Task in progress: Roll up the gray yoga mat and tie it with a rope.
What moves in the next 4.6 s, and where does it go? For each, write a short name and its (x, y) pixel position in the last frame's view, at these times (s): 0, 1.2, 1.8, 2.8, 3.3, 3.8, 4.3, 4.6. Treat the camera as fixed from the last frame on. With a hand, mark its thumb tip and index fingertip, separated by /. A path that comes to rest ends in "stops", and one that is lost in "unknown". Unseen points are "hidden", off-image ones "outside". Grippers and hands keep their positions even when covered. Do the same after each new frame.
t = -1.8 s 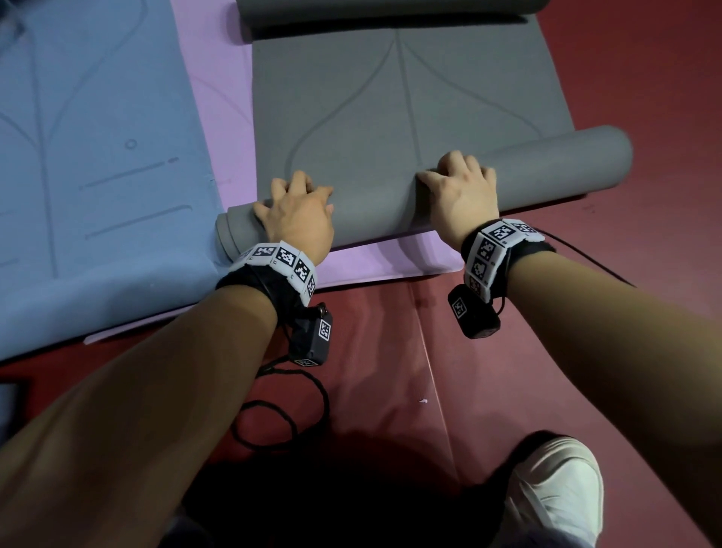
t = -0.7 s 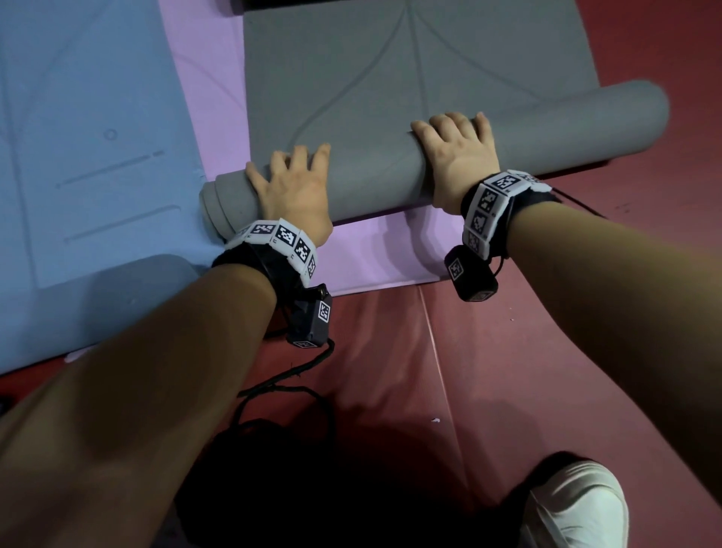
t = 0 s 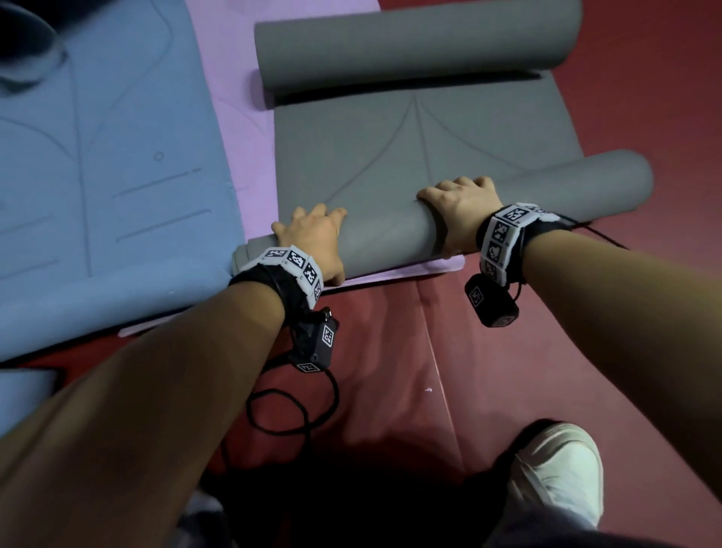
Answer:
gray yoga mat: (426, 181) (440, 201) (438, 194) (435, 185) (433, 179) (430, 166) (425, 151) (426, 146)
left hand: (340, 288)/(342, 222) (345, 301)/(342, 238) (335, 261)/(334, 223) (326, 223)/(329, 211) (345, 249)/(331, 211) (329, 232)/(327, 195) (320, 235)/(325, 173) (321, 228)/(325, 168)
right hand: (440, 252)/(424, 201) (443, 277)/(428, 215) (439, 238)/(435, 206) (423, 253)/(429, 196) (440, 231)/(437, 197) (444, 219)/(431, 177) (435, 216)/(421, 146) (426, 207)/(416, 145)

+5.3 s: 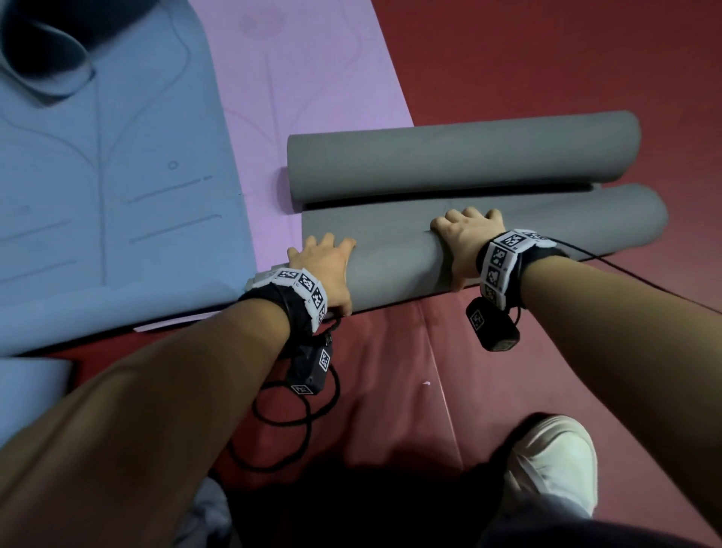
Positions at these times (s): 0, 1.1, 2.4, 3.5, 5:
gray yoga mat: (457, 215) (451, 209) (441, 186) (432, 174) (452, 209)
left hand: (349, 319)/(349, 250) (344, 280)/(341, 231) (356, 219)/(368, 206) (370, 193)/(369, 182) (354, 281)/(368, 210)
right hand: (456, 294)/(440, 237) (444, 258)/(436, 209) (434, 219)/(437, 156) (415, 166)/(431, 139) (432, 266)/(421, 216)

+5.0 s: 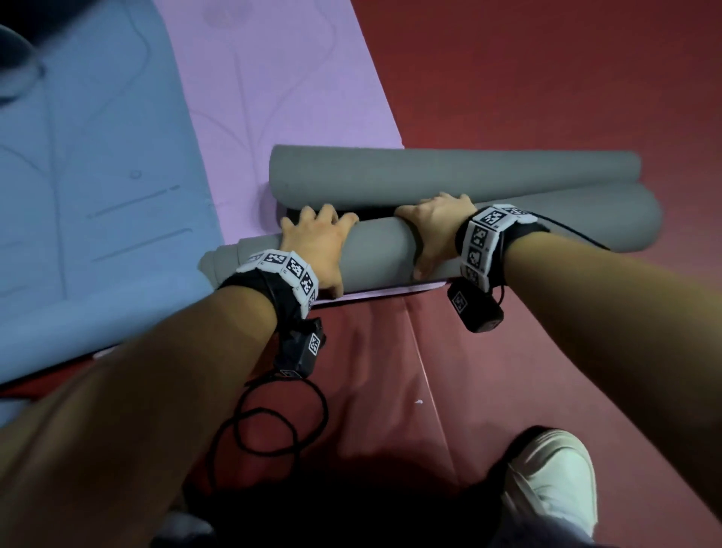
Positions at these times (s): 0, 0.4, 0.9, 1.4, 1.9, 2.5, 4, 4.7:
gray yoga mat: (440, 220) (449, 242) (445, 231) (441, 223) (434, 227) (430, 225) (437, 202) (436, 198)
left hand: (337, 301)/(349, 222) (336, 322)/(350, 248) (366, 306)/(346, 245) (367, 273)/(356, 220) (365, 277)/(356, 227) (366, 269)/(358, 219) (361, 251)/(353, 197) (362, 253)/(353, 206)
right hand: (420, 282)/(406, 226) (419, 308)/(410, 236) (414, 280)/(408, 197) (407, 245)/(415, 170) (395, 219)/(420, 168) (414, 171)/(415, 152) (423, 177)/(419, 138) (398, 176)/(405, 135)

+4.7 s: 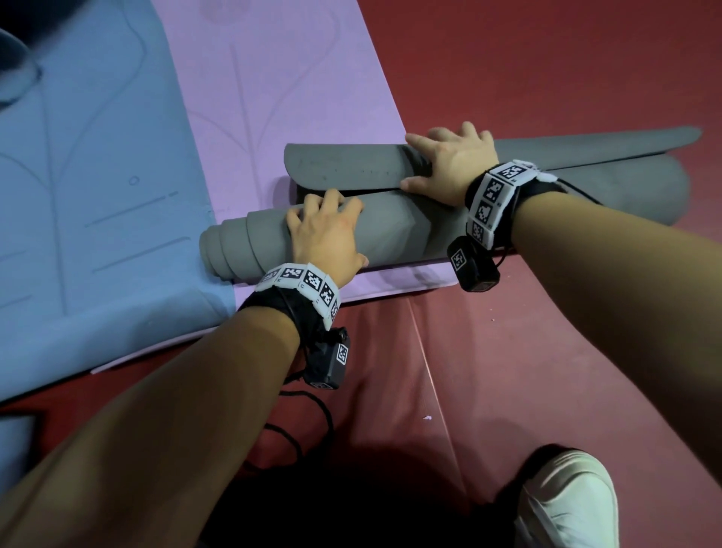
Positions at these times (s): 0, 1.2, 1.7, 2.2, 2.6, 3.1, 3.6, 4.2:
gray yoga mat: (446, 203) (442, 195) (439, 197) (440, 199) (438, 203) (381, 184) (228, 170) (194, 256)
left hand: (367, 262)/(357, 213) (347, 221)/(309, 183) (324, 232)/(314, 170) (336, 253)/(322, 182) (335, 257)/(337, 183) (285, 215)/(245, 117) (85, 194)/(123, 196) (106, 225)/(174, 254)
right hand: (404, 180)/(412, 136) (427, 229)/(426, 168) (432, 230)/(424, 168) (429, 240)/(415, 164) (419, 255)/(406, 167) (374, 236)/(372, 143) (229, 243)/(234, 115) (205, 314)/(190, 211)

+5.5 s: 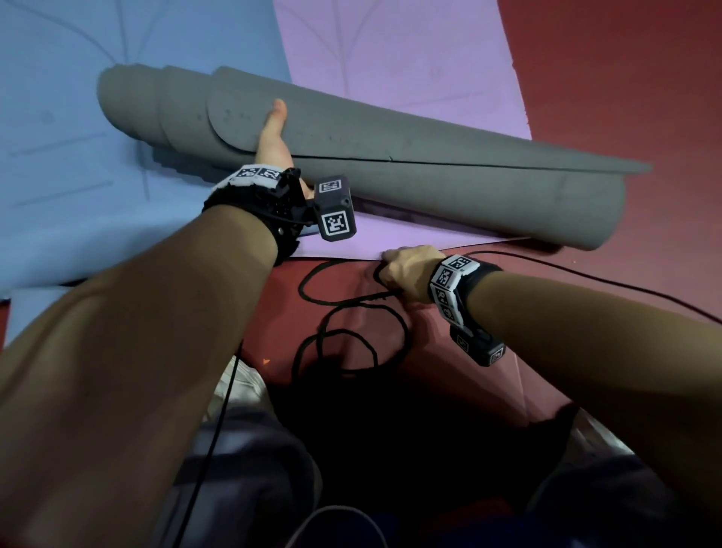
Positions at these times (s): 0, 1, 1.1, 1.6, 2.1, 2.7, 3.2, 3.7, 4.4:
gray yoga mat: (367, 156) outside hidden hidden hidden hidden hidden hidden hidden
black rope loop: (347, 281) (567, 61) outside hidden hidden hidden hidden hidden hidden
right hand: (407, 295)/(392, 285) outside unknown

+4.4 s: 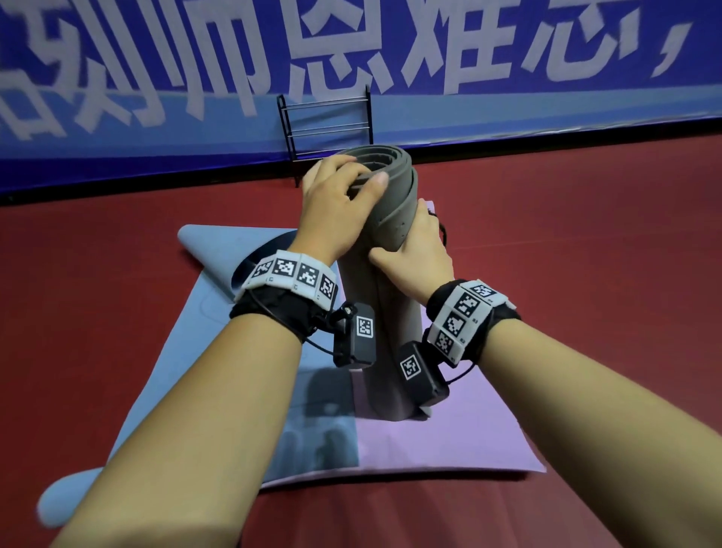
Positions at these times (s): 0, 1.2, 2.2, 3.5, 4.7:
gray yoga mat: (384, 282) (411, 280) (420, 286) (406, 286) (392, 290)
black rope loop: (441, 232) (448, 283) (487, 184) (413, 172) (376, 206)
left hand: (380, 178)/(375, 180) (443, 218)/(408, 179) (449, 215)/(421, 191) (422, 211)/(368, 167) (332, 195)/(328, 211)
right hand: (371, 249)/(409, 205) (399, 242)/(421, 213) (499, 153)/(484, 132) (469, 177)/(456, 167) (410, 224)/(421, 230)

